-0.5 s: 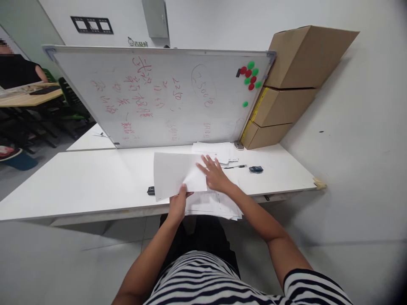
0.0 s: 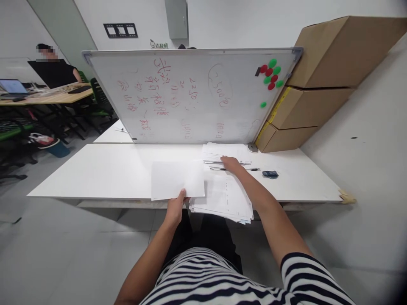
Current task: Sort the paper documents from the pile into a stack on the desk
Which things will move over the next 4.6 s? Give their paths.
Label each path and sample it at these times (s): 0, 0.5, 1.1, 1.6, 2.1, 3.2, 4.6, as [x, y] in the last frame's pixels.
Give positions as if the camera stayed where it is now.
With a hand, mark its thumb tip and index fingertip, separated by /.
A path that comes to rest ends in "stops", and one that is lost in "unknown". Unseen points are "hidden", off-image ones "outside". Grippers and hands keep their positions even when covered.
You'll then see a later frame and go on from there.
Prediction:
white paper sheets with small QR code: [177, 180] [171, 186] [173, 185] [194, 184] [213, 193] [217, 195] [195, 205]
left hand: [184, 189]/[183, 187] [177, 195]/[173, 190] [180, 194]/[177, 190] [206, 206]/[205, 190] [211, 209]/[214, 203] [201, 197]/[203, 194] [181, 172]/[181, 173]
right hand: [226, 163]/[221, 161] [222, 165]/[223, 160] [222, 160]/[223, 162] [203, 204]/[199, 199] [233, 201]/[231, 189] [230, 209]/[228, 206] [204, 213]/[204, 207]

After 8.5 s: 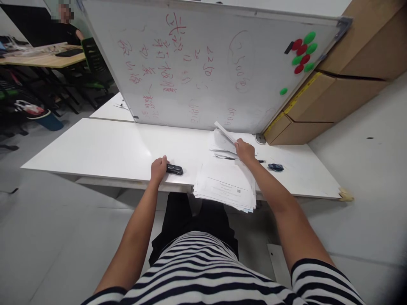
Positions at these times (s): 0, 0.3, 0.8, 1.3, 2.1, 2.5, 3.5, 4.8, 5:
paper sheets with printed table: [228, 137] [235, 124] [221, 165] [230, 185] [381, 241] [267, 186] [231, 187] [228, 168] [222, 170]
left hand: [165, 157]/[169, 165] [162, 156]/[168, 162] [204, 160]/[203, 159] [212, 176]/[209, 183] [238, 138]/[234, 141] [257, 180]/[267, 185] [209, 182]/[208, 167] [211, 174]/[207, 169] [208, 171]/[203, 166]
right hand: [236, 145]/[238, 143] [247, 138]/[245, 137] [241, 180]/[238, 177] [249, 191]/[243, 186] [340, 249]/[335, 246] [255, 202]/[256, 189] [245, 189]/[248, 180] [247, 180]/[250, 174] [242, 181]/[253, 170]

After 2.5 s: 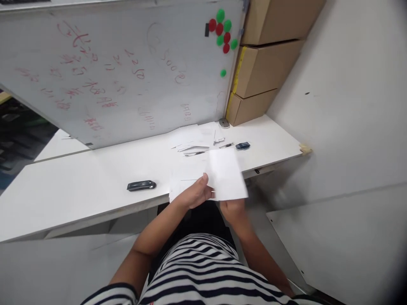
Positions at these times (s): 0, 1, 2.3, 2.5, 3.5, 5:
paper sheets with printed table: [226, 175] [200, 186] [193, 167] [190, 171] [196, 170] [181, 188]
left hand: [208, 175]/[225, 173] [169, 192]/[170, 175] [174, 181]/[173, 177] [173, 178]/[170, 174] [181, 178]/[181, 174] [145, 187]/[143, 183]
right hand: [222, 192]/[221, 179] [207, 184]/[212, 173] [208, 175]/[212, 167] [206, 176]/[214, 162] [212, 177]/[211, 176] [193, 190]/[192, 185]

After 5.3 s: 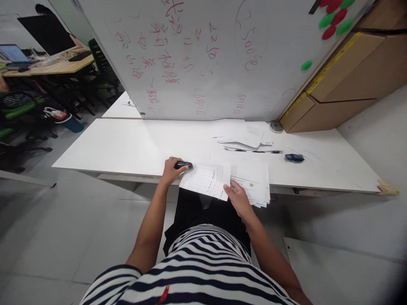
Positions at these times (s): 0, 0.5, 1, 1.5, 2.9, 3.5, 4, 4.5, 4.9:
paper sheets with printed table: [206, 180] [205, 179] [207, 178] [233, 170] [233, 181] stops
left hand: [186, 168]/[184, 163] [193, 154]/[192, 154] [181, 151]/[185, 156] [177, 154]/[179, 164] stops
right hand: [225, 184]/[222, 177] [223, 184]/[220, 177] [226, 183]/[222, 177] [262, 178]/[258, 177] [252, 158]/[252, 149] [234, 139]/[238, 139] [236, 139]/[237, 138] [237, 144]/[239, 142] [238, 141]/[239, 144]

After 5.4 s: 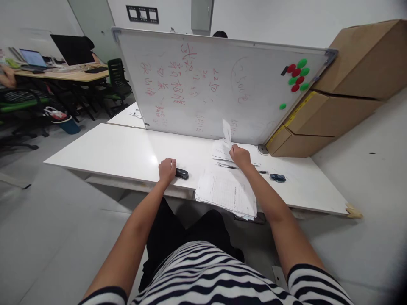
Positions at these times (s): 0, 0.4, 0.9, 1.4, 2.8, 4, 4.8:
paper sheets with bold logo letterhead: [227, 138] [219, 168] [227, 179] [232, 177] [237, 187] [248, 197] [217, 174]
left hand: [173, 161]/[175, 163] [207, 163]/[205, 157] [215, 165]/[213, 167] [214, 161]/[211, 169] [215, 160]/[214, 167] [234, 191]/[236, 186] [203, 169]/[201, 170]
right hand: [234, 151]/[234, 151] [239, 180]/[236, 180] [249, 183]/[243, 179] [258, 182]/[247, 178] [263, 191]/[257, 188] [280, 211]/[271, 207] [238, 182]/[237, 180]

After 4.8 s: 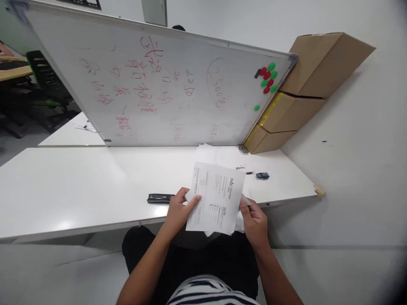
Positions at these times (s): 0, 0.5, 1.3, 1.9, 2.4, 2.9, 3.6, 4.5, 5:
paper sheets with bold logo letterhead: [215, 198] [222, 163] [225, 175] [227, 180] [217, 168] [239, 195] [208, 210] [195, 212] [217, 206]
left hand: [199, 197]/[195, 196] [208, 171]/[207, 177] [217, 184]/[215, 178] [222, 190]/[219, 184] [221, 185]/[215, 175] [214, 196]/[213, 191] [175, 195]/[170, 192] [178, 199]/[177, 195] [174, 195]/[172, 191]
right hand: [241, 204]/[237, 199] [252, 161]/[241, 164] [244, 187]/[249, 173] [236, 194]/[232, 188] [246, 195]/[245, 185] [258, 207]/[254, 200] [227, 207]/[222, 201] [213, 211]/[209, 202] [236, 205]/[230, 201]

